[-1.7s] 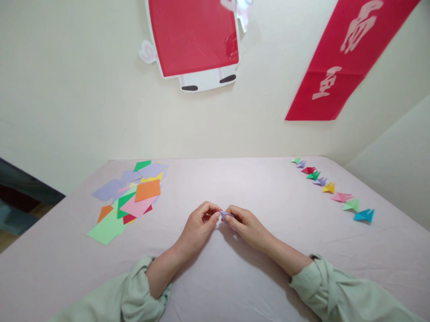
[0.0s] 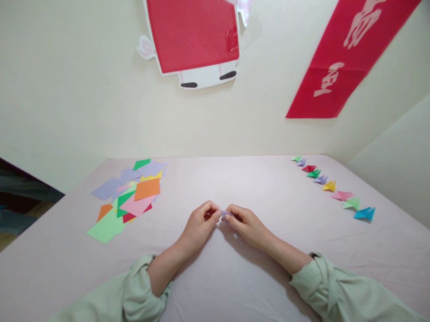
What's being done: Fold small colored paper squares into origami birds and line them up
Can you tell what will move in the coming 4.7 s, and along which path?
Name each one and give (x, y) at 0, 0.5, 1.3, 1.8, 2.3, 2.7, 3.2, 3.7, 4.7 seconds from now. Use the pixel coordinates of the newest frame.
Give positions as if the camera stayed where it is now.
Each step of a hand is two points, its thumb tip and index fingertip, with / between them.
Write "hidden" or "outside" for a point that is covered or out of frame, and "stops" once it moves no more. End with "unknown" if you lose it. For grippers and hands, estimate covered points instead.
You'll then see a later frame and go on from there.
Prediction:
left hand: (222, 212)/(221, 218) (219, 207)/(218, 216) (225, 213)/(221, 215) (225, 215)/(219, 221) (226, 216)/(220, 222) (224, 215)/(219, 224) (225, 210)/(220, 219) (219, 202)/(218, 218) (214, 200)/(217, 217)
right hand: (223, 215)/(229, 224) (225, 217)/(222, 219) (225, 215)/(231, 223) (226, 213)/(229, 221) (228, 211)/(232, 222) (227, 212)/(233, 223) (223, 216)/(232, 225) (221, 217)/(234, 233) (222, 219)/(231, 228)

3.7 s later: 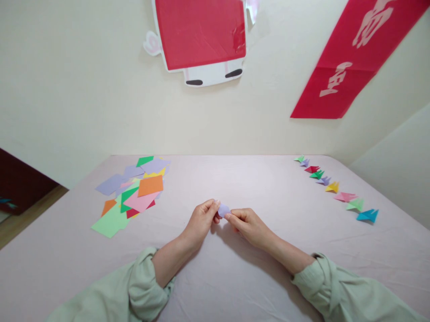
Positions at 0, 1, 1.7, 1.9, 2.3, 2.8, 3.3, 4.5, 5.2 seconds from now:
left hand: (222, 200)/(221, 216) (217, 198)/(219, 215) (226, 208)/(226, 215) (227, 207)/(227, 215) (230, 211)/(227, 223) (227, 210)/(226, 217) (227, 209)/(225, 216) (222, 205)/(214, 206) (221, 209)/(224, 209)
right hand: (224, 214)/(236, 231) (225, 216)/(233, 225) (233, 218)/(227, 219) (231, 214)/(231, 212) (232, 206)/(236, 216) (230, 210)/(232, 217) (231, 209)/(231, 216) (230, 212)/(228, 210) (232, 212)/(225, 206)

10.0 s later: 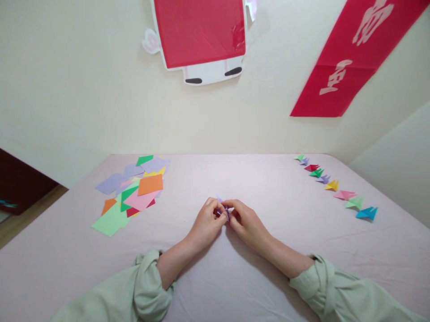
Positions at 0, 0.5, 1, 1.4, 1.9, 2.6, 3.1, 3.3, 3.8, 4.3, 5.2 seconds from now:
left hand: (224, 214)/(225, 215) (223, 207)/(226, 205) (226, 208)/(225, 205) (221, 207)/(224, 204) (225, 211)/(224, 204) (223, 217)/(224, 213) (226, 212)/(223, 213) (225, 210)/(224, 215) (224, 209)/(223, 215) (225, 209)/(224, 216) (229, 210)/(228, 217)
right hand: (230, 216)/(221, 209) (232, 212)/(230, 211) (235, 215)/(231, 212) (234, 211)/(232, 211) (232, 209)/(233, 212) (233, 216)/(227, 212) (230, 214)/(226, 212) (229, 213)/(226, 214) (229, 208)/(227, 214) (227, 211)/(227, 214) (229, 211)/(229, 216)

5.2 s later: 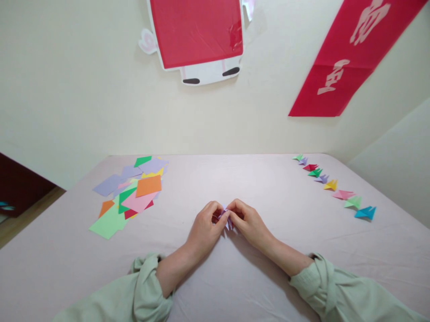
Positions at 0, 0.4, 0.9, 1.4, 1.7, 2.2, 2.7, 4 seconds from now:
left hand: (228, 212)/(226, 218) (223, 206)/(220, 219) (226, 210)/(224, 215) (226, 213)/(222, 216) (223, 210)/(221, 213) (221, 207)/(222, 210) (226, 209)/(226, 212) (225, 209)/(222, 216)

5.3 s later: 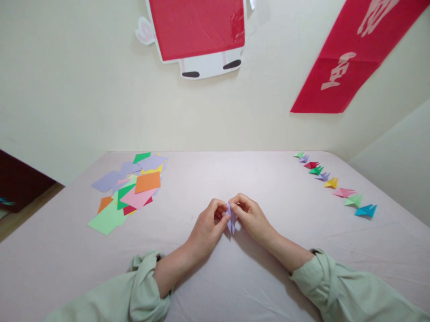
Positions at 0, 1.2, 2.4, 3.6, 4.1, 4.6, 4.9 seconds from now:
lavender origami paper being folded: (231, 218) (230, 218) (227, 212) (232, 211) (231, 214) (226, 209) (225, 215)
left hand: (230, 215)/(228, 212) (232, 213)/(231, 220) (231, 215)/(226, 221) (234, 220)/(225, 226) (232, 212)/(227, 224) (227, 206)/(223, 216) (229, 211)/(227, 216)
right hand: (229, 205)/(231, 210) (230, 203)/(231, 209) (227, 205)/(233, 213) (228, 204)/(235, 213) (231, 200)/(239, 216) (227, 207)/(236, 215) (227, 214)/(235, 221)

